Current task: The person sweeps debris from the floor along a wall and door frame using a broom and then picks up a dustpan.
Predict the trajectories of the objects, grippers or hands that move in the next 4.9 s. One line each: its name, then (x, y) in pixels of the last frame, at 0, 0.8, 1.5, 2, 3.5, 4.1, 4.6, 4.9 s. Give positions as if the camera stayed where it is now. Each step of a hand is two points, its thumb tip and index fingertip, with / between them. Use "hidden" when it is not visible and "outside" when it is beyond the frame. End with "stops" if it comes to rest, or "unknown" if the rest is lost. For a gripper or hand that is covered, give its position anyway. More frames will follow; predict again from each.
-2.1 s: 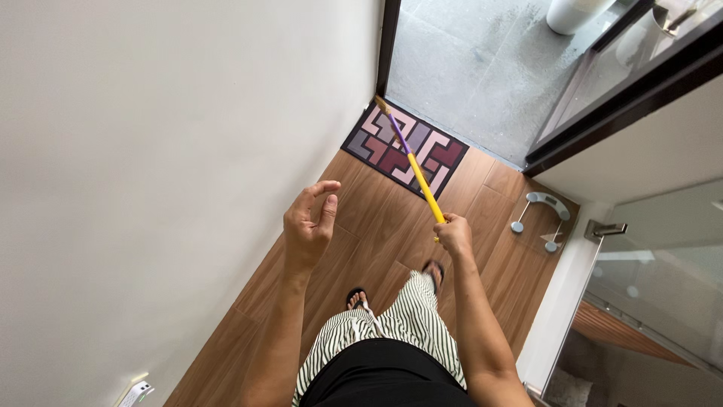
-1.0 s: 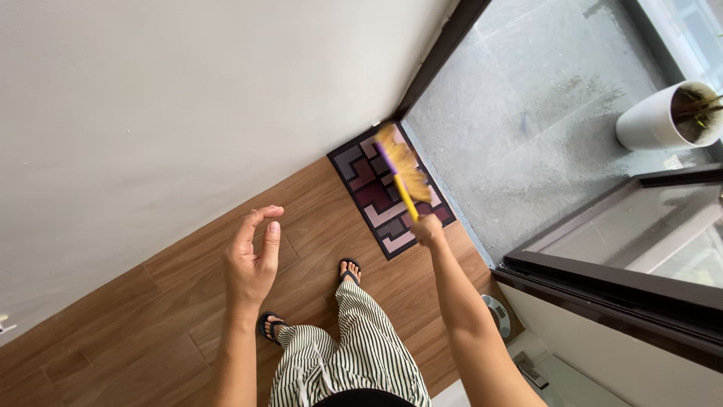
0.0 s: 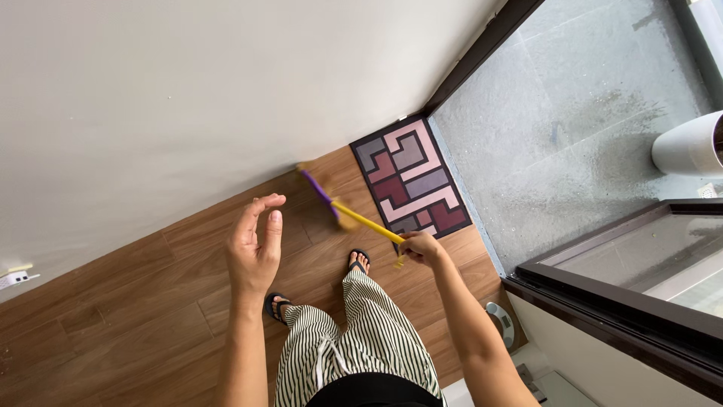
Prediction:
yellow-handled broom with purple head: (340, 207) (361, 198) (447, 179) (313, 237) (500, 237) (400, 264) (482, 238) (378, 274)
left hand: (277, 214)/(279, 199) (270, 228)/(271, 214) (258, 235)/(258, 221) (264, 267)/(268, 255) (406, 318)/(411, 309) (392, 317)/(396, 307) (354, 323)/(357, 313) (357, 319)/(360, 309)
right hand: (399, 249)/(394, 238) (371, 237)/(375, 241) (471, 233)/(473, 238) (376, 274)/(373, 273) (501, 328)/(508, 329) (439, 322)/(449, 325) (473, 292)/(475, 289) (418, 324)/(412, 311)

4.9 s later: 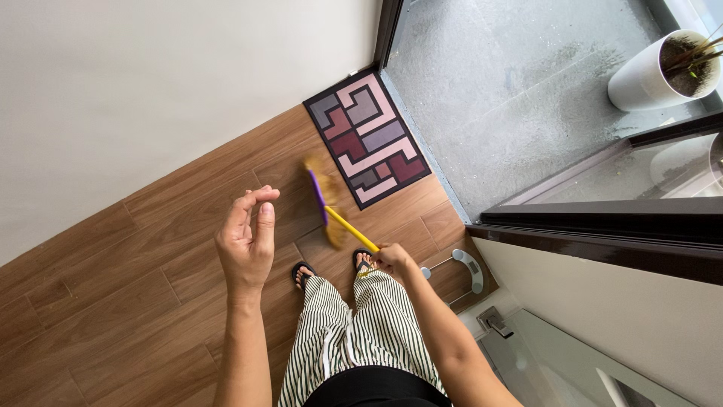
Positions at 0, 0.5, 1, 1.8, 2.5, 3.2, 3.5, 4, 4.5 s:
yellow-handled broom with purple head: (332, 213) (441, 143) (319, 210) (297, 219) (378, 145) (340, 148) (419, 114) (264, 188) (381, 148)
left hand: (268, 204)/(273, 196) (251, 223)/(260, 216) (221, 241)/(232, 234) (83, 297)/(89, 288) (94, 261)/(107, 253) (181, 182)/(186, 177) (192, 175)/(198, 167) (134, 209)/(140, 198) (72, 250)/(77, 239)
right hand: (371, 259)/(367, 248) (450, 213)/(455, 203) (367, 240)/(366, 239) (317, 251)/(320, 256) (393, 189)/(395, 184) (428, 195)/(428, 186) (443, 162)/(443, 160) (327, 209)/(325, 204) (406, 189)/(413, 196)

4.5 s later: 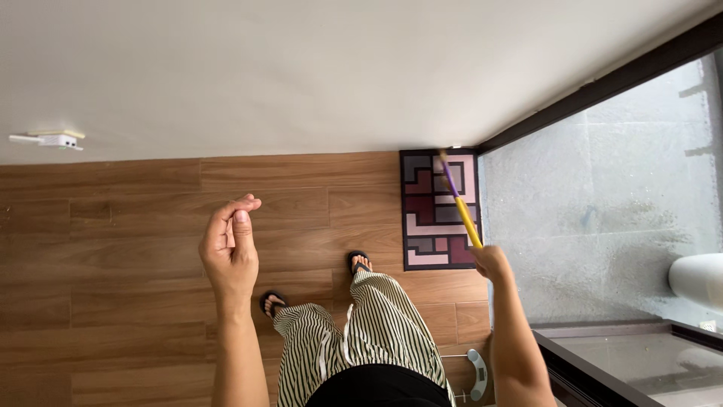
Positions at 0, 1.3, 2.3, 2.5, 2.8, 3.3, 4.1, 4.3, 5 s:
yellow-handled broom with purple head: (460, 203) (409, 250) (477, 354) (423, 352) (349, 294) (480, 349) (311, 285) (341, 280) (315, 362)
left hand: (243, 211)/(250, 203) (174, 242)/(184, 235) (365, 333)/(370, 332) (361, 339)/(367, 338) (377, 357)/(382, 354) (407, 385)/(410, 383) (307, 370)/(314, 368) (264, 365)/(270, 363) (191, 359)/(201, 358)
right hand: (470, 249)/(473, 258) (388, 289)/(387, 299) (431, 386)/(433, 389) (386, 376)/(388, 377) (354, 363)/(357, 367) outside (316, 359)/(316, 360) (337, 383)/(343, 381) (276, 377)/(279, 371)

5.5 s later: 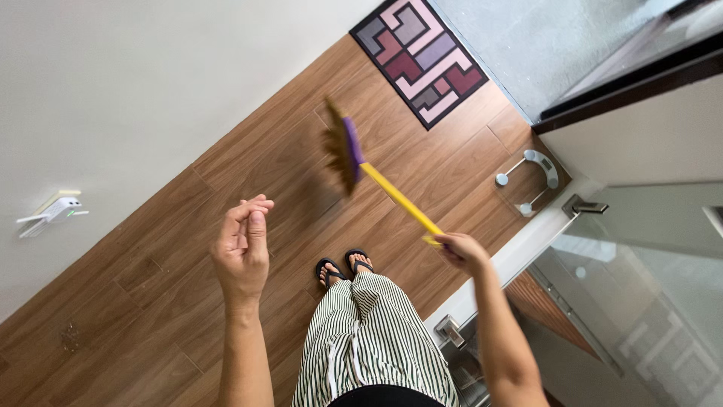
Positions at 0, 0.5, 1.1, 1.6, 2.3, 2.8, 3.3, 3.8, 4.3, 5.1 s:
yellow-handled broom with purple head: (369, 171) (396, 184) (328, 159) (332, 207) (365, 137) (273, 221) (360, 115) (259, 175) (318, 121) (194, 226)
left hand: (260, 212)/(267, 210) (190, 254)/(195, 247) (138, 300)/(151, 290) (145, 306)/(157, 294) (126, 320)/(126, 310) (106, 312)/(111, 304) (78, 267)/(85, 255) (68, 269)/(80, 258) (56, 256)/(67, 246) outside
right hand: (438, 237)/(438, 245) (385, 223)/(391, 221) (415, 210)/(415, 215) (354, 245)/(355, 245) (398, 192)/(404, 182) (323, 244)/(322, 241) (403, 169)/(406, 163) (306, 201)/(307, 193) (398, 153)/(398, 145) (255, 225)/(254, 222)

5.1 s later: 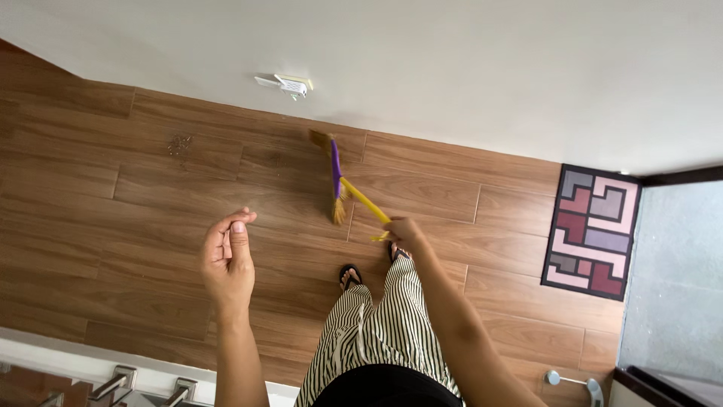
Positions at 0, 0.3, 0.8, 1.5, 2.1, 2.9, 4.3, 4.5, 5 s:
yellow-handled broom with purple head: (347, 184) (428, 187) (410, 237) (521, 284) (410, 270) (460, 338) (414, 339) (349, 277) (370, 270)
left hand: (241, 224)/(245, 216) (251, 212)/(258, 205) (277, 227)/(283, 220) (349, 279)/(356, 272) (290, 277)/(299, 271) (289, 272)/(298, 273) (217, 291)/(223, 287) (187, 282)/(193, 278) (125, 251)/(139, 255)
right hand: (385, 226)/(383, 221) (476, 276)/(475, 275) (396, 278)/(399, 283) (508, 359)/(507, 358) (389, 307)/(390, 308) (413, 378)/(419, 378) (388, 343)/(385, 351) (328, 306)/(328, 311) (342, 361)/(352, 352)

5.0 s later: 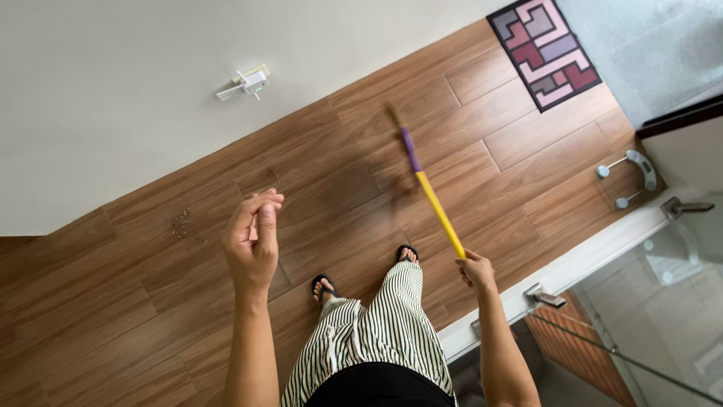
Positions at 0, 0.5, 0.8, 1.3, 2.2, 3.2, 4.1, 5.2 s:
yellow-handled broom with purple head: (423, 179) (429, 288) (338, 221) (447, 200) (358, 178) (304, 204) (287, 268) (278, 248)
left hand: (270, 205)/(281, 204) (225, 221)/(236, 221) (235, 227)/(247, 228) (201, 228)/(211, 226) (172, 249)/(176, 242) (121, 245)/(131, 241) (66, 276)/(80, 272) (11, 303)/(23, 296)
right hand: (456, 260)/(457, 251) (412, 291)/(416, 292) (343, 266)/(347, 270) (463, 278)/(464, 271) (418, 242)/(416, 237) (341, 263)/(342, 260) (271, 302)/(272, 308) (293, 286)/(295, 288)

